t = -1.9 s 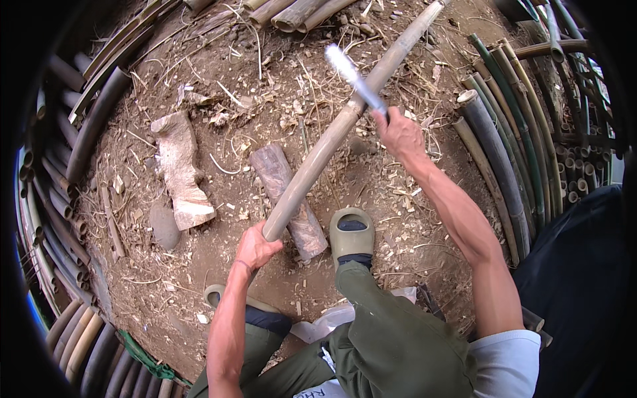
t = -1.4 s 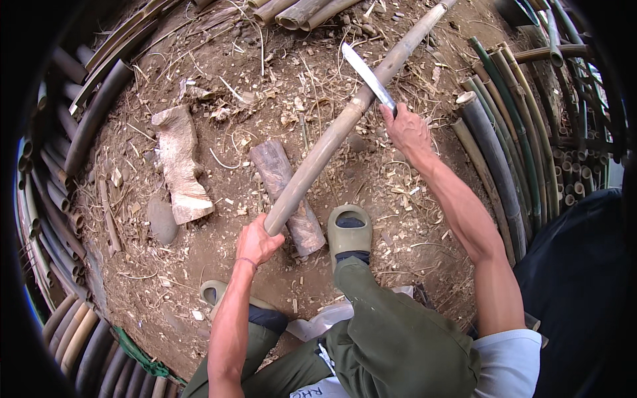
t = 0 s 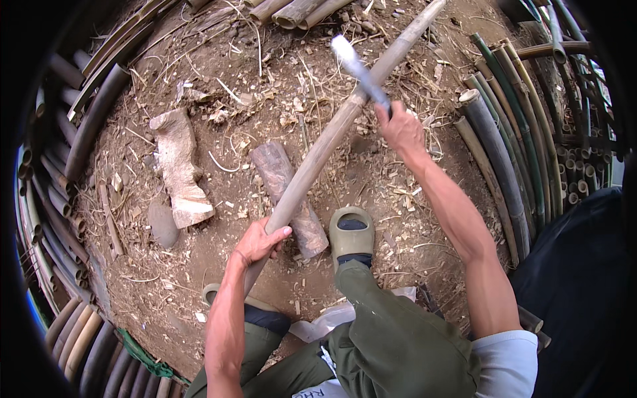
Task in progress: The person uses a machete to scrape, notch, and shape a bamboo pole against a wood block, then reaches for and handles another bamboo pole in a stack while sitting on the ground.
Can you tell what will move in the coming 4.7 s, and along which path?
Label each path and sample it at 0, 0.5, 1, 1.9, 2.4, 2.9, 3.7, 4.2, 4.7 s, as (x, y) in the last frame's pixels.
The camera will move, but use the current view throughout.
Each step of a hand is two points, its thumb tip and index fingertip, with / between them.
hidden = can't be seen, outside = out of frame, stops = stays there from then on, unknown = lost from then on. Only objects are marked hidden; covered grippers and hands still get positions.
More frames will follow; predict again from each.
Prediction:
long tan bamboo pole: (323, 147) (314, 157) (313, 161) (310, 166) (311, 165) (311, 156) (315, 158) (310, 158) (302, 167)
machete with wooden handle: (370, 87) (337, 140) (332, 147) (338, 146) (388, 133) (341, 166) (297, 190) (325, 157) (310, 171)
left hand: (290, 224)/(282, 228) (280, 237)/(263, 228) (280, 242)/(267, 227) (282, 244)/(276, 231) (229, 293)/(222, 276) (232, 258)/(221, 244) stops
right hand: (375, 107)/(387, 116) (354, 135)/(370, 134) (348, 151)/(366, 142) (354, 132)/(375, 129) (396, 149)/(378, 151) (345, 189)/(342, 188) (313, 205)/(314, 209) (329, 180)/(326, 185) (321, 190)/(322, 194)

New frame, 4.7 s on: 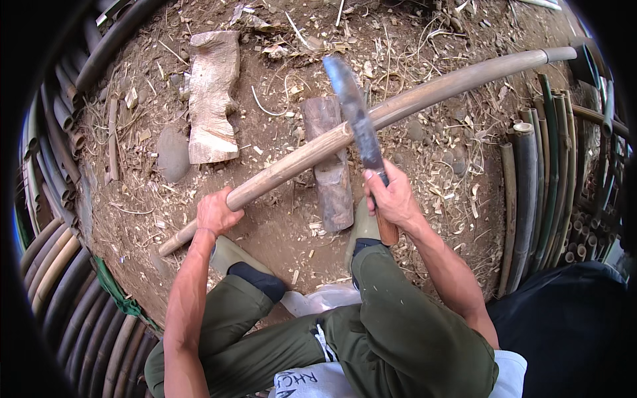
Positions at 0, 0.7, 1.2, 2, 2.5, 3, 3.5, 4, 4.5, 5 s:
long tan bamboo pole: (344, 133) (348, 130) (369, 125) (364, 130) (310, 142) (337, 153) (320, 174) (333, 168) (341, 172) (343, 174)
machete with wooden handle: (365, 142) (369, 142) (354, 158) (352, 160) (461, 149) (479, 139) (371, 155) (428, 103) (460, 94) (437, 95)
left hand: (239, 211)/(232, 195) (240, 209)/(233, 195) (241, 208)/(232, 195) (239, 206)/(232, 196) (174, 283)/(171, 269) (333, 187)/(306, 153) (297, 208)/(275, 205) (307, 205)/(288, 213) (308, 200)/(303, 214) (302, 200)/(305, 225)
right hand: (372, 166)/(369, 171) (362, 178)/(359, 182) (353, 186)/(350, 189) (357, 190)/(353, 192) (453, 191)/(457, 180) (465, 180)/(475, 174) (391, 161)/(410, 157) (428, 132)/(440, 144) (441, 123)/(448, 138) (441, 122)/(448, 135)

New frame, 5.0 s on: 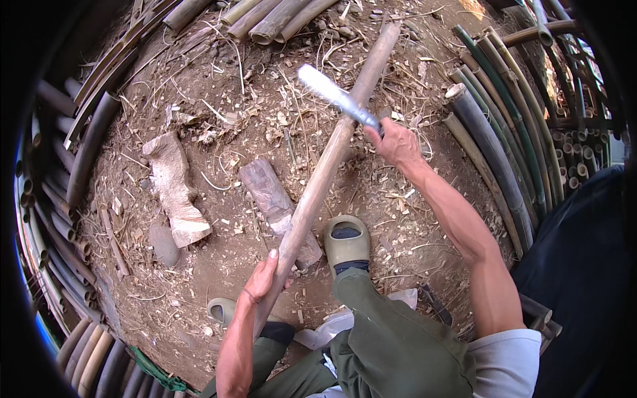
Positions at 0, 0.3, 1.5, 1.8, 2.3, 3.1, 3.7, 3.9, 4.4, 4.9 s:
machete with wooden handle: (352, 108) (368, 98) (333, 154) (331, 163) (334, 131) (338, 142) (331, 132) (369, 94) (351, 132) (363, 101)
left hand: (274, 250)/(289, 269) (285, 261)/(290, 266) (281, 253)/(289, 263) (293, 253)/(288, 247) (278, 242)/(286, 255) (285, 266)/(270, 263) (273, 260)/(281, 270) (274, 260)/(282, 271) (280, 262)/(273, 264) (281, 270)/(272, 264)
right hand: (365, 131)/(382, 138) (362, 138)/(382, 143) (353, 158)/(371, 150) (351, 150)/(373, 148) (355, 150)/(373, 145) (353, 158)/(375, 160) (347, 158)/(368, 157) (366, 128)/(381, 137) (365, 142)/(386, 138) (371, 120)/(392, 129)

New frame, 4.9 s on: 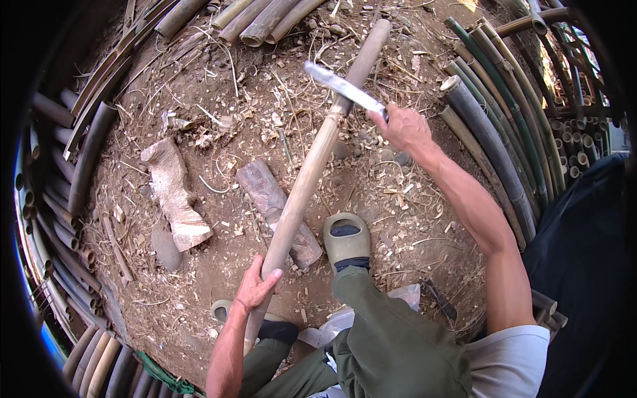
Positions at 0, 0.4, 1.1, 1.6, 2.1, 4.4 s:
long tan bamboo pole: (294, 212) (301, 211) (305, 226) (278, 216) (276, 233) (273, 232)
machete with wooden handle: (360, 99) (338, 122) (329, 194) (417, 106) (359, 165) (335, 178)
left hand: (282, 270)/(273, 264) (284, 261)/(284, 269) (290, 262)/(287, 268) (264, 278)/(250, 266) (243, 286)/(233, 277) (248, 274)/(235, 261)
right hand: (369, 117)/(390, 125) (347, 150)/(371, 154) (343, 202)/(363, 182) (412, 129)/(411, 121) (367, 176)/(360, 184) (343, 192)/(343, 204)

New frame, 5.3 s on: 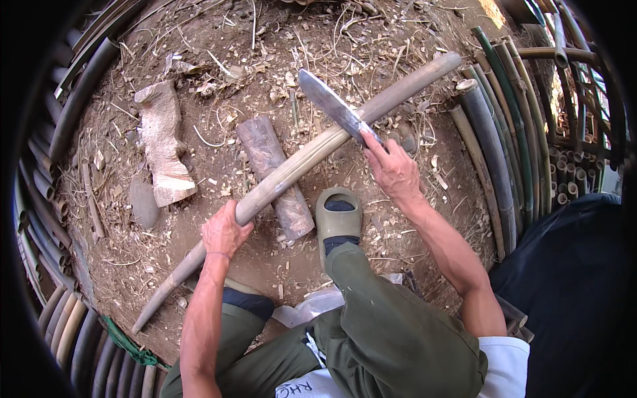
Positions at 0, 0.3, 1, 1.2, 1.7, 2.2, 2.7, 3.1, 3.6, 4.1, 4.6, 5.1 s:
long tan bamboo pole: (275, 184) (271, 187) (141, 232) (162, 233) (158, 238) (167, 233) (171, 231) stops
machete with wooden handle: (352, 122) (399, 78) (387, 140) (356, 175) (320, 171) (290, 172) (276, 161) (273, 161) (287, 165) (281, 161) (268, 147) (294, 162)
left hand: (249, 225)/(235, 208) (250, 224)/(236, 209) (133, 248)/(126, 231) (157, 249)/(138, 227) (192, 239)/(183, 214) (239, 217)/(227, 202) (239, 217)/(226, 204) (240, 219)/(227, 203) (232, 211)/(230, 196) (241, 221)/(231, 199) (240, 218)/(233, 200) (243, 216)/(233, 200)
right hand: (360, 158)/(356, 135) (404, 112)/(411, 96) (404, 180)/(402, 155) (365, 218)/(364, 177) (340, 218)/(339, 189) (314, 202)/(313, 182) (303, 200)/(301, 182) (300, 196)/(297, 178) (314, 190)/(311, 176) (304, 196)/(303, 177) (296, 194)/(296, 176) (317, 188)/(317, 172)

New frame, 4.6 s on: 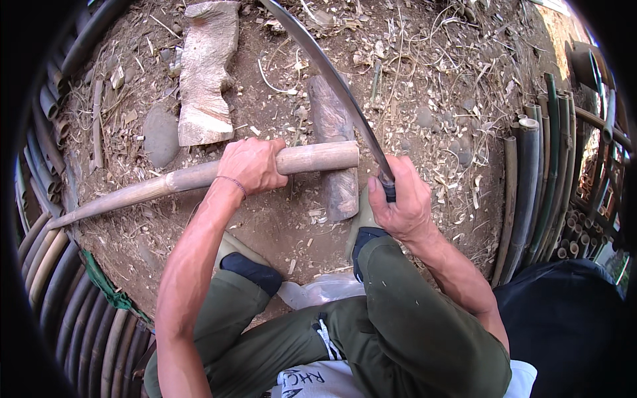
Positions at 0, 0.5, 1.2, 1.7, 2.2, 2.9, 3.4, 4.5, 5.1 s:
machete with wooden handle: (356, 115) (360, 137) (360, 138) (362, 130) (361, 122) (361, 135) (356, 138) (358, 118) (358, 128)
left hand: (278, 179)/(274, 157) (283, 178)/(276, 157) (277, 172)/(280, 151) (285, 176)/(281, 147) (283, 181)/(276, 154) (281, 176)/(275, 153) (274, 170)/(276, 146) (274, 175)/(274, 155) (267, 157)/(275, 142)

